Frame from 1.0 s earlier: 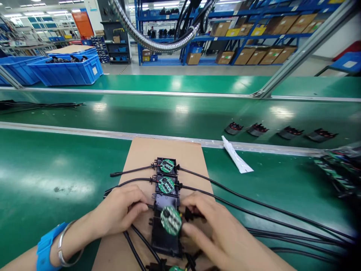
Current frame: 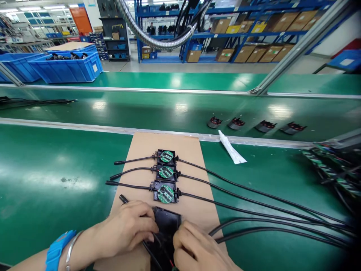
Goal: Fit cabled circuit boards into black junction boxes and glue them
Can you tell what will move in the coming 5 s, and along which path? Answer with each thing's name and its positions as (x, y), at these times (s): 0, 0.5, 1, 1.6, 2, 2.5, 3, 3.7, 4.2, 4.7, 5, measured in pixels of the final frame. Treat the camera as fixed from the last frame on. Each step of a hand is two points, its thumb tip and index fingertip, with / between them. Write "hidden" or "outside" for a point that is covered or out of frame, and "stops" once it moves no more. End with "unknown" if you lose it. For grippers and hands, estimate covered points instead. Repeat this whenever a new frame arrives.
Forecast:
round green circuit board with black cables: (175, 241) (173, 237) (166, 223) (167, 220) stops
round green circuit board with black cables: hidden outside outside (162, 263) (164, 259) (168, 256) stops
white glue tube: (232, 148) (232, 148) (232, 148) (232, 148) (232, 148) (232, 148) (199, 149) (182, 161) (175, 138) (169, 136) (167, 137)
left hand: (151, 233)/(158, 233) (138, 217)/(147, 217) (138, 225)/(147, 221) (117, 246)/(128, 240) (116, 253)/(127, 250) (129, 222)/(137, 221) (196, 170)/(196, 170) (190, 173)/(183, 186) (160, 127)/(166, 146) (173, 187)/(174, 168) (173, 187)/(173, 168)
right hand: (183, 248)/(182, 258) (195, 244)/(192, 232) (191, 237)/(185, 236) (191, 251)/(187, 261) (192, 245)/(185, 248) (223, 173)/(220, 174) (203, 142)/(197, 151) (187, 170)/(189, 180) (164, 142)/(147, 124) (162, 113)/(163, 128) (157, 116)/(159, 131)

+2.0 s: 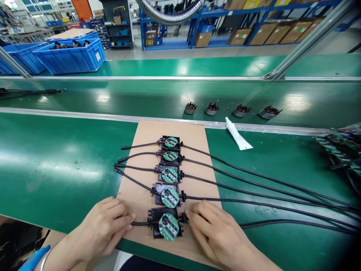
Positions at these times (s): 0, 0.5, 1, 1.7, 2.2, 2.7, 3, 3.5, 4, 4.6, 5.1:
white glue tube: (239, 135) (239, 135) (206, 134) (188, 144) (181, 121) (174, 120) (171, 122) (175, 123) (179, 121) (186, 119) (173, 135)
left hand: (127, 221)/(136, 220) (137, 196)/(145, 196) (201, 151)/(201, 152) (196, 152)/(188, 166) (166, 109)/(172, 128) (178, 169)/(180, 153) (178, 169)/(178, 153) (177, 170)/(178, 154) (177, 170)/(178, 154) (179, 178)/(178, 162) (173, 179)/(176, 167)
right hand: (195, 218)/(188, 221) (229, 156)/(225, 158) (209, 125)/(202, 135) (192, 149)/(194, 159) (170, 124)/(154, 106) (169, 97)/(168, 112) (163, 100)/(165, 115) (164, 103)/(168, 118) (169, 99)/(173, 115) (179, 96)/(179, 114) (167, 112)/(168, 128)

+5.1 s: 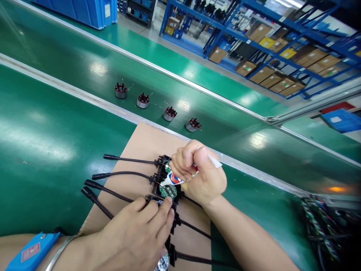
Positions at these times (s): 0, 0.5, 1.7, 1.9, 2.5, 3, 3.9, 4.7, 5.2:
white glue tube: (189, 172) (199, 188) (225, 250) hidden hidden (198, 252) hidden hidden hidden
left hand: (169, 243)/(174, 214) (165, 247)/(170, 215) outside/(162, 250) outside/(160, 247) outside/(162, 252) outside/(159, 253) outside outside outside
right hand: (202, 145)/(192, 168) (213, 160)/(203, 185) (259, 213)/(230, 237) (210, 210)/(194, 235) (213, 221)/(202, 250) (216, 206)/(205, 233) outside outside unknown

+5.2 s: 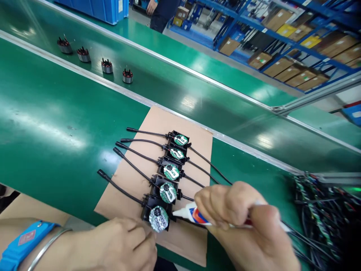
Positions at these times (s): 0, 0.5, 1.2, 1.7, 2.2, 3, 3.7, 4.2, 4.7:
round green circuit board with black cables: (159, 218) (159, 218) (159, 218) (159, 218) (159, 218) (159, 218) (163, 218) (159, 210) (159, 208)
white glue tube: (223, 218) (170, 232) (190, 236) (196, 248) (202, 268) (248, 152) (250, 158) stops
left hand: (144, 251)/(160, 245) (140, 253)/(156, 246) (140, 250)/(155, 246) (140, 250)/(154, 246) outside/(199, 239) (134, 202)/(143, 191) (136, 216)/(139, 219) (144, 205)/(144, 211) (143, 209)/(149, 214)
right hand: (265, 201)/(234, 224) (187, 213)/(178, 233) (208, 217)/(197, 238) (209, 246)/(198, 260) outside (245, 152)/(251, 151) (206, 259)/(184, 246) (174, 239)/(161, 211) (170, 238)/(156, 209)

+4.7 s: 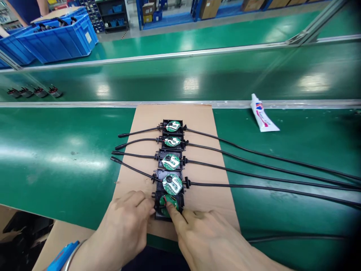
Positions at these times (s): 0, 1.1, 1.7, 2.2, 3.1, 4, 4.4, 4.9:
round green circuit board with black cables: (169, 205) (167, 204) (167, 205) (166, 199) (170, 205) (167, 203) (168, 216) (168, 216)
left hand: (146, 209)/(155, 212) (143, 210)/(155, 205) (142, 219)/(152, 207) (145, 217)/(154, 209) (158, 225)/(171, 224) (166, 237)/(182, 215) (144, 177)/(146, 181) (151, 177)/(156, 180)
right hand: (189, 235)/(168, 206) (182, 228)/(166, 203) (182, 226)/(165, 203) (154, 228)/(153, 224) (191, 213)/(190, 223) (194, 211)/(186, 220) (202, 189)/(191, 183) (194, 194)/(183, 198)

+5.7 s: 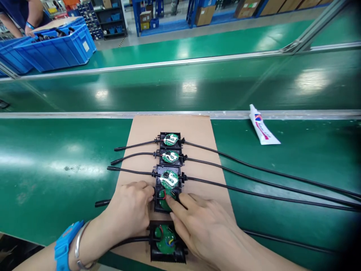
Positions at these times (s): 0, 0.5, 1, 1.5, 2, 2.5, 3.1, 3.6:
round green circuit board with black cables: (165, 199) (168, 195) (173, 201) (172, 201) (170, 200) (169, 200) (170, 209) (170, 209)
left hand: (144, 199)/(149, 204) (151, 196)/(152, 202) (164, 221)/(176, 218) (160, 216)/(174, 216) (157, 228)/(180, 205) (171, 224)/(181, 207) (146, 174)/(149, 178) (151, 175)/(155, 182)
right hand: (175, 211)/(166, 199) (161, 222)/(164, 225) (201, 226)/(194, 225) (197, 207)/(197, 220) (192, 206)/(188, 210) (195, 202)/(188, 212) (198, 185)/(185, 176) (192, 189)/(178, 188)

